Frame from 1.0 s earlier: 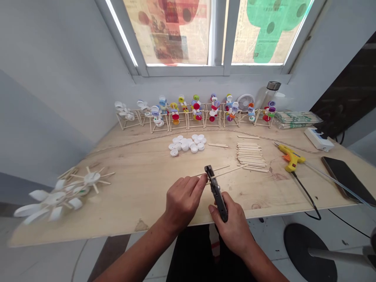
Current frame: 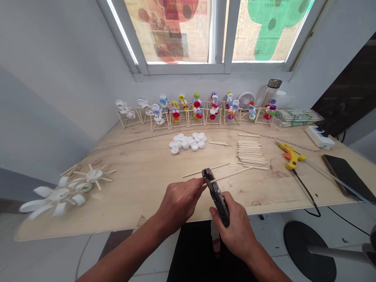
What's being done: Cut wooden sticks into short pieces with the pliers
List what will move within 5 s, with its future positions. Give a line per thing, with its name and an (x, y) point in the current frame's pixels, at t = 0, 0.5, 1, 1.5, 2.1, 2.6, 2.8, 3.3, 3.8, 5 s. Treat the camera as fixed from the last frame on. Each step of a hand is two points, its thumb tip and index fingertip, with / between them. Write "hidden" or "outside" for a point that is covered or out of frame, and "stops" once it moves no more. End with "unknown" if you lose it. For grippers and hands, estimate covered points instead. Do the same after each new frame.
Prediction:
black cutting pliers: (216, 197) (215, 195) (214, 190) (216, 191) (215, 194) (215, 191) (215, 190) (214, 192) (212, 189) (230, 190)
thin wooden stick: (227, 176) (227, 175) (225, 171) (225, 170) (224, 173) (225, 171) (224, 170) (223, 171) (227, 194) (246, 181)
left hand: (204, 188)/(208, 185) (204, 185)/(208, 184) (203, 180)/(207, 174) (204, 183)/(207, 178) (204, 185)/(207, 184) (202, 181)/(205, 176) (200, 180)/(204, 173) (197, 181)/(202, 174) (193, 181)/(196, 176) (241, 177)/(239, 178)
right hand: (214, 209)/(217, 208) (212, 207)/(217, 208) (211, 200)/(217, 204) (212, 203)/(218, 208) (212, 205)/(218, 208) (212, 201)/(217, 205) (210, 200)/(215, 204) (209, 202)/(213, 204) (210, 200)/(213, 202) (222, 205)/(223, 205)

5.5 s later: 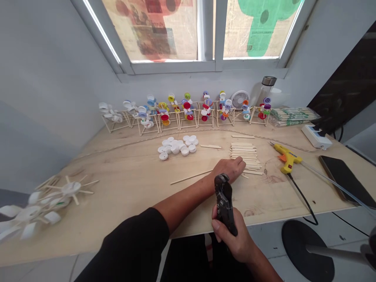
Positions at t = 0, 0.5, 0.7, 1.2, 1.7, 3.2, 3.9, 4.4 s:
long thin wooden stick: (196, 175) (196, 175) (196, 175) (192, 185) (192, 187) (193, 187) (194, 179) (189, 183)
short wooden stick piece: hidden hidden hidden (188, 193) (188, 196) (184, 191) (189, 184) (185, 186)
left hand: (240, 167)/(239, 169) (216, 165)/(219, 163) (192, 179)/(192, 177) (181, 191)/(182, 193) (183, 191)/(183, 192) (182, 192)/(183, 192) (182, 187)/(185, 187) (179, 192)/(184, 188)

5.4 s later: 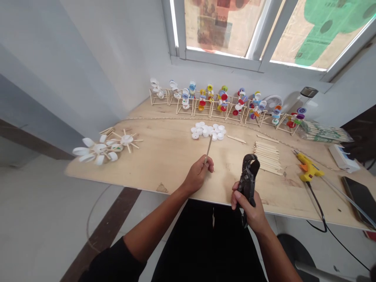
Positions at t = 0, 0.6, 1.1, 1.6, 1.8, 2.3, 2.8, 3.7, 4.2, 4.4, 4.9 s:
black cutting pliers: (247, 183) (240, 184) (241, 190) (240, 192) stops
long thin wooden stick: (208, 151) (215, 150) (236, 165) (238, 175) (237, 177) stops
left hand: (211, 164)/(212, 169) (213, 169)/(215, 174) (218, 181)/(222, 189) (215, 192)/(227, 196) (220, 193)/(229, 196) (224, 193)/(233, 196) (224, 196)/(235, 199) (222, 193)/(236, 198) stops
right hand: (236, 192)/(234, 190) (234, 196)/(234, 192) (236, 205)/(235, 198) (234, 208)/(233, 201) (234, 208)/(233, 202) (236, 207)/(234, 202) (235, 208)/(233, 202) (235, 207)/(233, 200) (235, 206)/(234, 205) (235, 206)/(235, 208) (234, 205)/(237, 210)

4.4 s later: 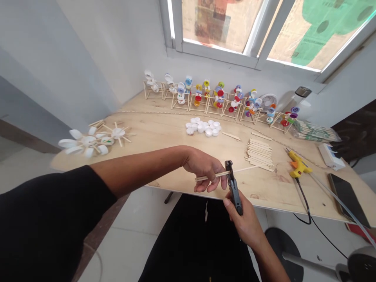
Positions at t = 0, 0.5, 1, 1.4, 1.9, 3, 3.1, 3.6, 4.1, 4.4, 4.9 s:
black cutting pliers: (234, 188) (233, 188) (232, 189) (233, 188) (226, 178) (221, 173) (221, 172) (222, 172) (223, 173) stops
long thin wooden stick: (227, 173) (229, 173) (238, 171) (243, 170) (234, 159) (232, 155) (232, 154) (232, 154) (233, 156) (234, 157) (234, 158)
short wooden stick piece: (211, 177) (212, 177) (221, 174) hidden hidden hidden hidden hidden hidden hidden hidden
left hand: (213, 184)/(226, 191) (212, 185)/(226, 190) (214, 182)/(224, 187) (219, 179)/(226, 176) (210, 167)/(217, 163) (210, 160)/(214, 158) (211, 159)/(214, 158) (206, 161)/(214, 155) (210, 162)/(216, 157) stops
right hand: (225, 199)/(225, 202) (225, 199)/(227, 204) (225, 199)/(228, 204) (226, 196)/(228, 202) (220, 186)/(221, 190) (216, 181)/(217, 185) (216, 179)/(217, 184) (215, 181)/(217, 185) (217, 183)/(218, 186) (218, 185)/(218, 188) (218, 186)/(219, 187)

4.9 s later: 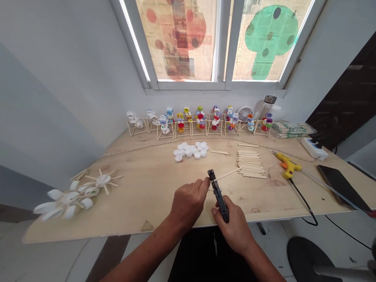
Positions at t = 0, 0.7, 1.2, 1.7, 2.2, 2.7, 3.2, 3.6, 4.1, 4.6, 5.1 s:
short wooden stick piece: hidden (212, 191) (212, 192) (211, 193) (210, 191) (210, 187) (208, 192) (206, 192) (202, 189) (200, 185) (204, 192)
left hand: (202, 187)/(207, 181) (203, 187)/(208, 183) (204, 185)/(209, 181) (205, 185)/(209, 180) (204, 184)/(208, 179) (204, 180)/(207, 175) (206, 184)/(207, 178) (205, 186)/(207, 183) (201, 188)/(207, 189) (202, 184)/(206, 187) (202, 183)/(204, 179)

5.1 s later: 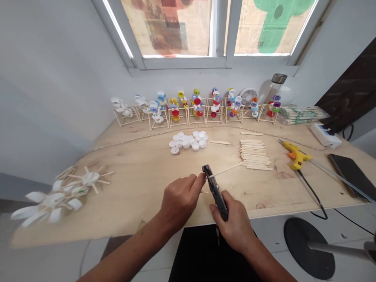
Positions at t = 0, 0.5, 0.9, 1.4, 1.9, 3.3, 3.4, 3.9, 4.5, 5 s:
short wooden stick piece: (204, 193) (202, 196) (199, 191) (197, 185) (203, 191) (202, 190) (203, 191) (199, 185) (199, 180) (202, 192)
left hand: (202, 183)/(204, 178) (202, 190)/(206, 191) (204, 190)/(206, 196) (204, 184)/(205, 191) (200, 185)/(204, 185) (198, 182)/(200, 187) (199, 184)/(201, 187) (206, 185)/(207, 194) (208, 180)/(207, 193) (198, 185)/(202, 181)
right hand: (213, 206)/(218, 210) (215, 213)/(218, 213) (215, 214)/(218, 213) (214, 209)/(218, 211) (214, 209)/(218, 210) (213, 207)/(218, 209) (213, 207)/(218, 209) (214, 213)/(217, 211) (215, 210)/(219, 212) (213, 207)/(219, 210)

